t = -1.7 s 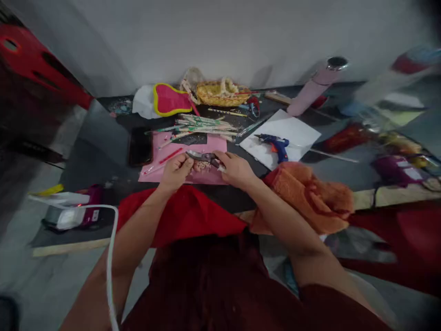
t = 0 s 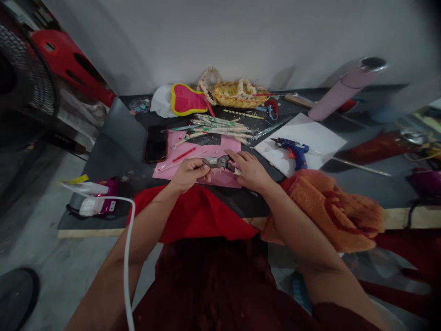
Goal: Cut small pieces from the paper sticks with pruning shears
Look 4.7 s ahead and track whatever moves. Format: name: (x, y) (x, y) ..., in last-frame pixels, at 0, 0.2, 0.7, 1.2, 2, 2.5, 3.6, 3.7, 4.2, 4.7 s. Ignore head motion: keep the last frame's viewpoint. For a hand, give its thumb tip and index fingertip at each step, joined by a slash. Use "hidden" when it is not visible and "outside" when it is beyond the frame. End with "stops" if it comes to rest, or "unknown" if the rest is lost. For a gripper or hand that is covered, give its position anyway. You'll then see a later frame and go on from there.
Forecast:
pruning shears with red and cream handles: (227, 163) (225, 162) (221, 162) (224, 162) (246, 147) (245, 145) (243, 151) (242, 151) (243, 151) (252, 150)
left hand: (213, 166)/(213, 172) (211, 162)/(212, 169) (210, 163)/(209, 173) (211, 162)/(210, 170) (208, 158)/(209, 163) (212, 163)/(213, 166) (213, 165)/(213, 167) (213, 166)/(213, 167) stops
right hand: (237, 173)/(226, 151) (234, 170)/(225, 154) (236, 171)/(227, 151) (235, 168)/(226, 155) (240, 157)/(250, 139) (240, 158)/(251, 142) (242, 156)/(248, 144) (243, 156)/(247, 144) (245, 154)/(247, 145) (246, 149)/(243, 154)

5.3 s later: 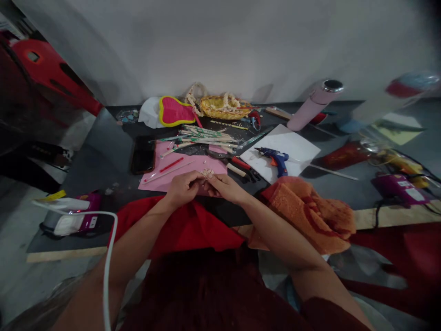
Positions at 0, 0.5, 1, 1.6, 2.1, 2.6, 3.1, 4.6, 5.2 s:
pruning shears with red and cream handles: (233, 162) (233, 162) (233, 162) (233, 162) (233, 162) (236, 153) (225, 156) (203, 169) (206, 169)
short thin paper stick: (203, 178) (204, 179) (205, 178) (198, 175) (193, 167) (191, 165) (187, 162) (184, 166) (186, 169)
left hand: (197, 183)/(205, 180) (201, 183)/(205, 182) (202, 180)/(205, 181) (201, 178)/(202, 177) (195, 170)/(195, 169) (191, 168)/(192, 166) (188, 164)/(190, 163) (191, 168)/(192, 172) (192, 169)/(194, 174)
right hand: (206, 175)/(206, 190) (206, 178)/(204, 189) (210, 175)/(205, 187) (221, 165)/(218, 176) (229, 169)/(232, 164) (231, 159)/(236, 155) (229, 166)/(224, 159) (213, 178)/(216, 158) (217, 175)/(215, 160)

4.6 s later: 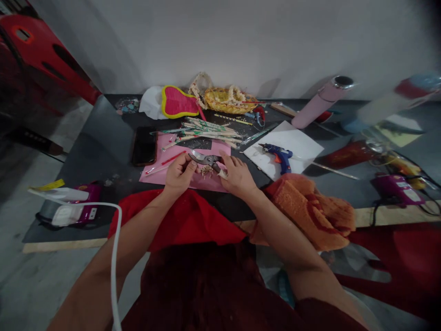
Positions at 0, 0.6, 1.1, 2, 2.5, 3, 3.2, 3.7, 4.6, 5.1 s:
pruning shears with red and cream handles: (213, 162) (215, 162) (215, 163) (215, 164) (217, 163) (216, 163) (216, 163) (216, 164) (237, 154) (240, 156)
short thin paper stick: (189, 159) (191, 162) (190, 162) (191, 163) (193, 165) (193, 162) (193, 165) (193, 165) (204, 165) (213, 172)
left hand: (196, 161)/(197, 165) (198, 162)/(199, 168) (199, 162)/(196, 171) (199, 163)/(201, 168) (199, 164)/(201, 172) (200, 164)/(204, 165) (199, 165)/(204, 170) (201, 166)/(201, 172) (206, 167)/(205, 169) (211, 177)/(211, 176)
right hand: (217, 172)/(220, 153) (221, 170)/(220, 154) (221, 170)/(218, 158) (223, 170)/(219, 158) (223, 170)/(220, 155) (222, 170)/(220, 157) (222, 172)/(220, 154) (225, 170)/(219, 158) (231, 162)/(240, 148) (220, 167)/(218, 175)

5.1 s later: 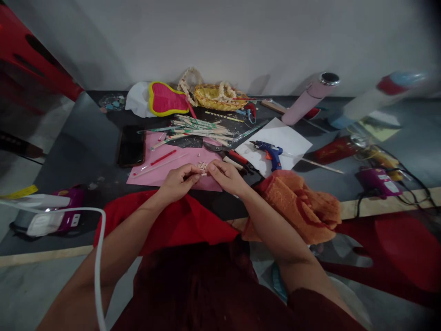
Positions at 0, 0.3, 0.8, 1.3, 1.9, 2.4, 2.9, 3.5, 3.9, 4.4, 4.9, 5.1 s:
pruning shears with red and cream handles: (229, 154) (227, 152) (233, 148) (240, 137) (247, 139) (208, 160) (206, 161) (206, 162) (205, 165) stops
short thin paper stick: (203, 172) (199, 172) (197, 171) (196, 167) (187, 158) (184, 156) (183, 160) (183, 163) hidden hidden hidden hidden
left hand: (201, 177)/(202, 176) (201, 175)/(200, 175) (198, 173)/(198, 171) (197, 171)/(196, 171) (188, 159)/(189, 161) (188, 159)/(187, 162) (190, 162)/(190, 164) (191, 164)/(190, 169) (193, 168)/(192, 173) (191, 167)/(191, 174) stops
right hand: (209, 167)/(208, 175) (228, 156)/(230, 154) (228, 155)/(230, 154) (239, 145)/(239, 149) (237, 160)/(234, 157) (215, 173)/(210, 162) (213, 174)/(209, 164) (211, 174)/(209, 165) (214, 173)/(207, 155) (214, 171)/(208, 157) stops

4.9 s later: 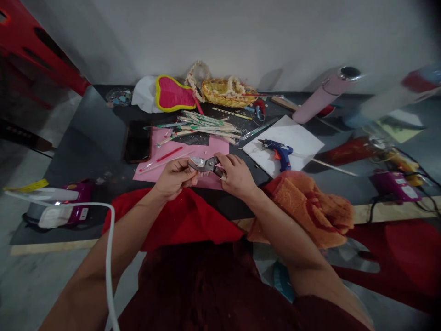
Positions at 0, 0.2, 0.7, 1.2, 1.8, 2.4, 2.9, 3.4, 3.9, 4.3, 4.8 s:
left hand: (200, 169)/(197, 173) (200, 166)/(196, 173) (200, 165)/(204, 171) (199, 165)/(201, 174) (201, 167)/(204, 172) (200, 166)/(202, 172) (200, 166)/(203, 170) (199, 167)/(203, 171) (199, 172)/(202, 174) (207, 176)/(204, 179) (205, 187)/(203, 190)
right hand: (219, 170)/(214, 156) (221, 169)/(215, 157) (223, 170)/(218, 149) (223, 169)/(216, 155) (224, 170)/(217, 150) (224, 168)/(217, 153) (225, 169)/(218, 148) (225, 168)/(217, 150) (229, 173)/(218, 152) (227, 171)/(217, 153) (224, 175)/(212, 156)

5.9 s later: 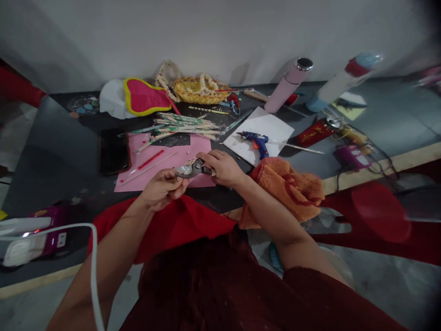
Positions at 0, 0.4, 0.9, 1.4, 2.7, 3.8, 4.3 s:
pruning shears with red and cream handles: (200, 166) (217, 143) (215, 148) stops
short thin paper stick: hidden (163, 159) (187, 166) (192, 171) (189, 167) (185, 166) (181, 165)
left hand: (187, 180)/(185, 186) (167, 167)/(168, 172) (188, 169)/(189, 172) (190, 175)/(192, 172) (187, 171)/(187, 168) stops
right hand: (210, 171)/(196, 155) (216, 153)/(214, 132) (214, 148)/(215, 150) (195, 167)/(196, 182) (201, 158)/(215, 167) (217, 174)/(210, 168) (221, 159)/(223, 156)

